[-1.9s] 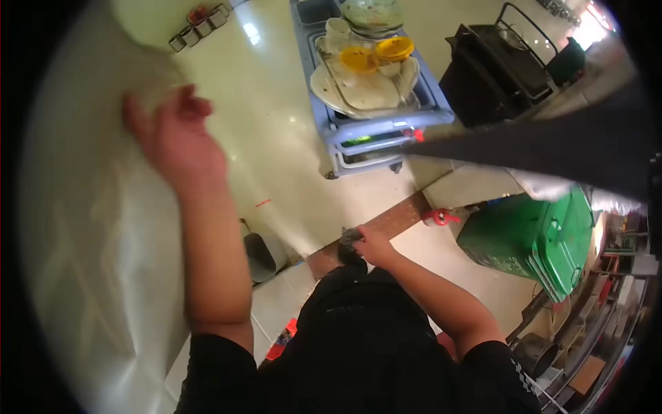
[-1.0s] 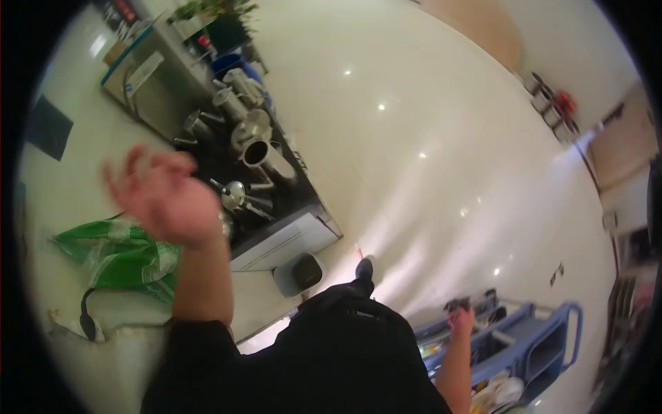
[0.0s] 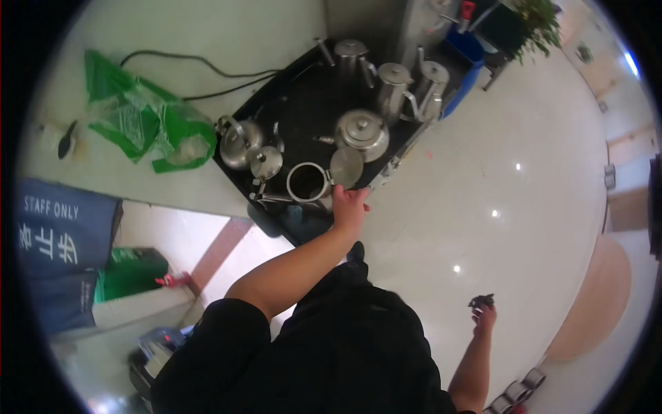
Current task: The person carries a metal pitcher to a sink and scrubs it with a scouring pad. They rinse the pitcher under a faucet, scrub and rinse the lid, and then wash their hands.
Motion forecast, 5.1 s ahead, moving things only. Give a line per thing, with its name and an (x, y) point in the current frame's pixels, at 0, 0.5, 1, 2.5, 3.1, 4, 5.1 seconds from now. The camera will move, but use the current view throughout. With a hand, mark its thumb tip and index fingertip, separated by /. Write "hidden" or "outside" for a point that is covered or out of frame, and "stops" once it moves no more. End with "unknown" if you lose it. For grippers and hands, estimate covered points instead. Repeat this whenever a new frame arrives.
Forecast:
steel pitcher with spout and hinged lid: (309, 190) (331, 204) (322, 235) (92, 259) (86, 160) (172, 16) (203, 7)
steel wool scouring pad: (481, 302) (474, 233) (439, 196) (61, 205) (84, 142) (147, 54) (212, 12)
dark blue staff-only door curtain: (62, 248) (62, 248) (62, 248) (52, 217) (69, 135) hidden hidden
left hand: (364, 190)/(351, 182) (366, 235)/(356, 224) (338, 261)/(337, 265) (100, 280)/(104, 277) (76, 170)/(80, 169) (180, 15)/(184, 14) (209, 13)/(209, 14)
right hand: (482, 305)/(483, 299) (477, 233)/(474, 230) (443, 198)/(437, 193) (58, 199)/(56, 201) unknown

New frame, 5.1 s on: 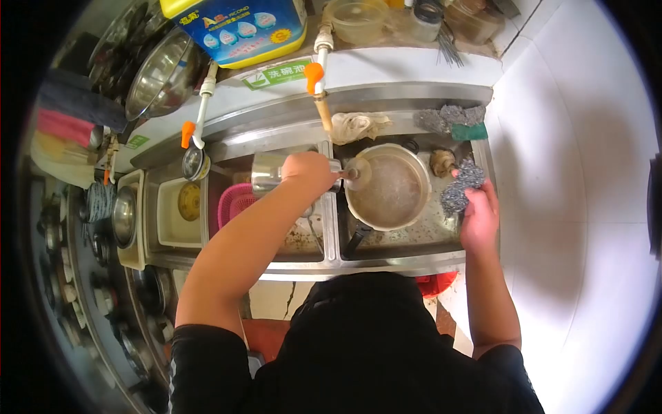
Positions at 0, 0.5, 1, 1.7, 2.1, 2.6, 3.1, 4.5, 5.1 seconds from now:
steel pitcher with spout and hinged lid: (284, 172) (311, 175) (307, 151) (334, 161) (331, 160) (249, 167) (298, 171) (312, 143) (323, 149)
steel wool scouring pad: (461, 187) (318, 95) (299, 91) (311, 105) (319, 103) (378, 214) (357, 204) (339, 148) (304, 143)
left hand: (338, 177)/(318, 177) (310, 167)/(294, 180) (291, 143)/(292, 154) (305, 138)/(320, 150) (315, 142)/(321, 160) (266, 197)/(251, 201) (294, 172)/(291, 185) (295, 134)/(306, 141) (297, 141)/(309, 147)
right hand: (470, 192)/(466, 169) (325, 105)/(322, 75) (312, 96)/(311, 80) (324, 106)/(322, 97) (328, 114)/(312, 95) (381, 219)/(377, 203) (359, 203)/(362, 197) (334, 155)/(338, 139) (305, 153)/(305, 135)

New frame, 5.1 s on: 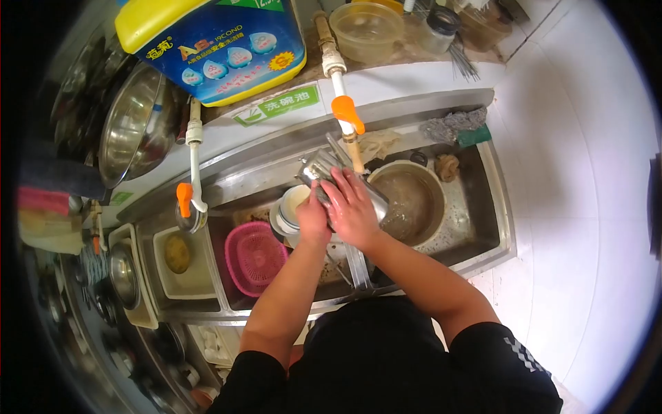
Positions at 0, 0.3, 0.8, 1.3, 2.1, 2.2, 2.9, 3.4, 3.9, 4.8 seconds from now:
steel pitcher with spout and hinged lid: (343, 186) (337, 195) (330, 181) (330, 198) (332, 202) (338, 205) (347, 204) (339, 190) (356, 181) (344, 194)
steel wool scouring pad: (329, 189) (338, 189) (352, 188) (364, 187) (370, 184) (375, 179) (364, 235) (376, 214) hidden hidden
left hand: (314, 183)/(326, 186) (321, 181)/(330, 190) (308, 173)/(312, 193) (301, 191)/(310, 191) (301, 199)/(312, 194) (310, 205)/(319, 198) (313, 189)/(338, 187) (304, 185)/(331, 178) (326, 171)/(334, 175) (327, 194)/(335, 183)
right hand: (331, 200)/(330, 180) (349, 173)/(353, 159) (346, 208)/(336, 193) (365, 197)/(364, 183) (364, 193)/(373, 169) (365, 186)/(368, 168) (359, 244)/(357, 234) (364, 235)/(367, 201) (348, 202)/(340, 185) (340, 190)/(334, 174)

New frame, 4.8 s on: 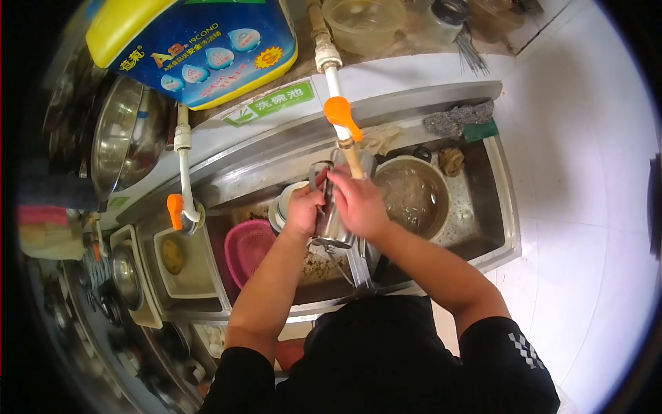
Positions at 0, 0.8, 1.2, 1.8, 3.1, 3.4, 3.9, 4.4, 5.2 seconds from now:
steel pitcher with spout and hinged lid: (341, 202) (335, 192) (339, 215) (344, 221) (318, 159) (312, 161) stops
steel wool scouring pad: hidden hidden hidden hidden (383, 247) (350, 245) (89, 28) (97, 14) (412, 253)
left hand: (324, 197)/(333, 185) (303, 198)/(312, 176) (325, 207)/(331, 191) (334, 226)/(335, 204) (285, 168)/(302, 173) (289, 192)/(300, 196) unknown
right hand: (338, 194)/(331, 177) (322, 222)/(318, 201) (337, 208)/(330, 186) (363, 176)/(361, 165) (375, 232)/(371, 231) (349, 223)/(329, 226) unknown

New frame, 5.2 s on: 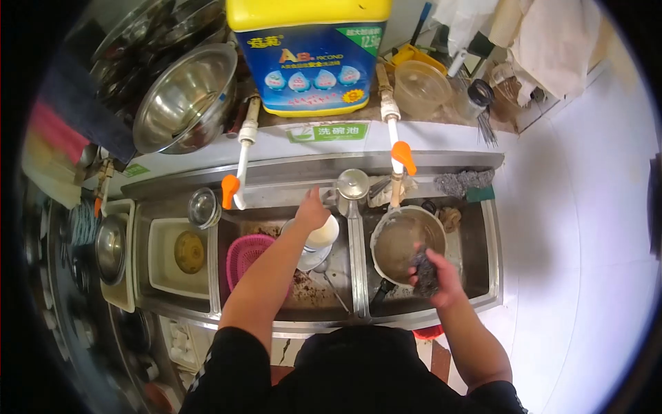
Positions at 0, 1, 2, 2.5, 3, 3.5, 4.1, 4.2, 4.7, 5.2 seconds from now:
steel pitcher with spout and hinged lid: (352, 189) (304, 245) (320, 289) (384, 304) (418, 326) (415, 349) (401, 340) (400, 342) (398, 334) (400, 325)
steel wool scouring pad: (425, 273) hidden hidden hidden hidden hidden (447, 309) (434, 308) (430, 305) (438, 295)
left hand: (326, 206)/(321, 190) (295, 261)/(305, 259) (291, 287)/(302, 288) (348, 314)/(351, 312) (371, 336)/(364, 335) (348, 349)/(353, 335) (356, 347)/(354, 339) (348, 346)/(348, 336) (361, 342)/(345, 337) (372, 340)/(351, 320)
right hand: (431, 250)/(417, 245) (319, 238)/(319, 215) (352, 273)/(357, 251) (402, 303)/(415, 281) (426, 264)/(425, 239) (441, 305)/(425, 279) (441, 321)/(452, 315) (430, 323)/(437, 318) (432, 317)/(434, 310) (436, 310)/(448, 306)

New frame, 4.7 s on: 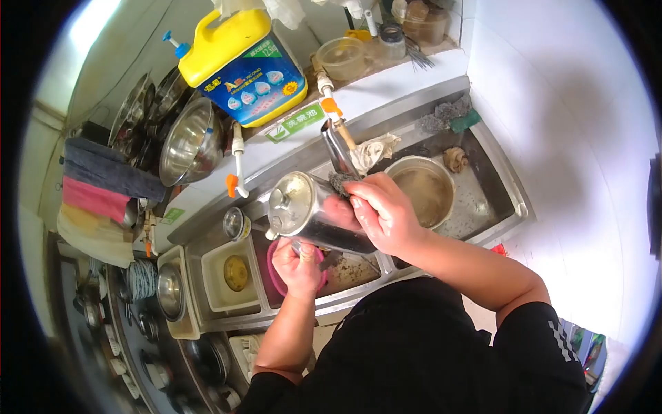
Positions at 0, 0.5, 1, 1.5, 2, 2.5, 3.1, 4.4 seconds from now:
steel pitcher with spout and hinged lid: (319, 212) (316, 205) (310, 198) (304, 203) (294, 220) (289, 205) (294, 168) (279, 167)
steel wool scouring pad: (342, 183) (316, 159) (353, 177) (325, 155) (360, 199) (350, 185) (313, 192) (321, 173)
left hand: (311, 240)/(313, 250) (319, 236)/(316, 235) (290, 223)/(304, 225) (294, 236)/(291, 221) (273, 255)/(270, 236) (260, 245)/(273, 227) (261, 194)/(277, 194) (261, 190)/(278, 186)
right hand: (356, 197)/(348, 186) (336, 179)/(329, 165) (353, 193)/(355, 184) (329, 177)/(331, 166) (363, 214)/(362, 204) (358, 194)/(352, 178) (322, 221)/(312, 193) (316, 197)/(310, 167)

